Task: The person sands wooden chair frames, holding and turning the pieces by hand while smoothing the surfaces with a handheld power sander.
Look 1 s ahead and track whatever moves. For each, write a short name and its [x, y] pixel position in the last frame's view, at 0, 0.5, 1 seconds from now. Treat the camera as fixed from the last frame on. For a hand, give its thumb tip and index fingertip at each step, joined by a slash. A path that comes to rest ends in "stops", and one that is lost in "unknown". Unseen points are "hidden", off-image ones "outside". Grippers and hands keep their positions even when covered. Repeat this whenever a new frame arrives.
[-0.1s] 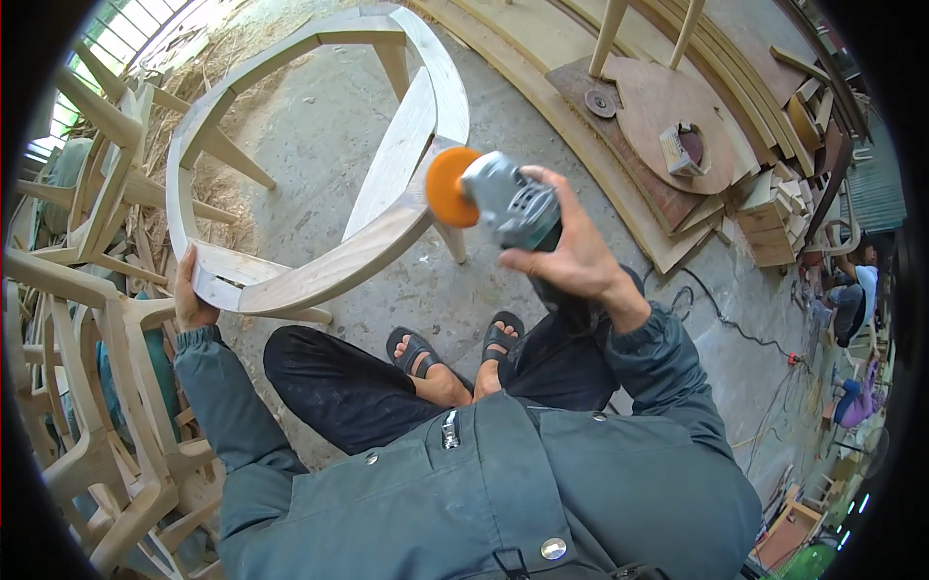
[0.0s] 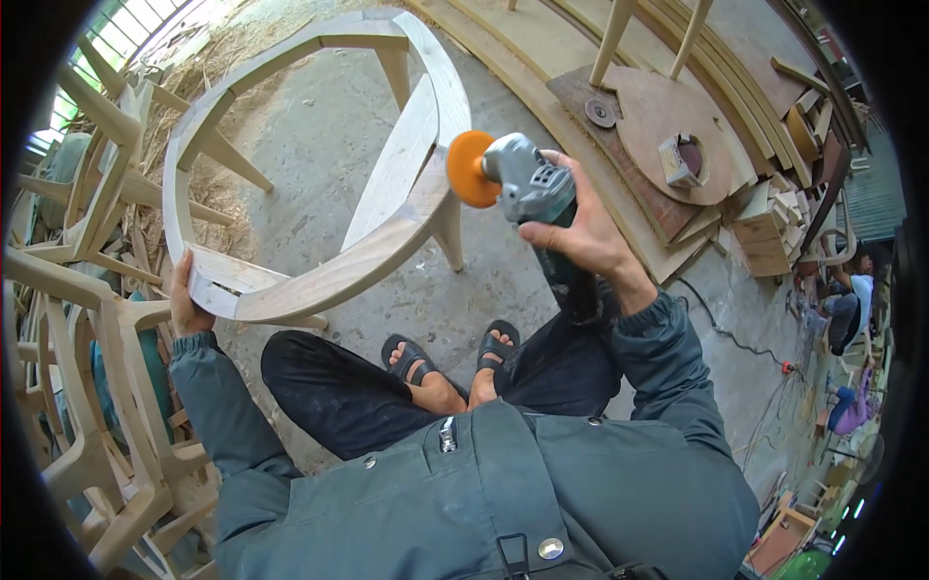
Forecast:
teal power sander with orange disc: [544, 210] [543, 153] [531, 214]
right hand: [519, 239]/[540, 155] [548, 102]/[521, 119] [529, 189]/[519, 172]

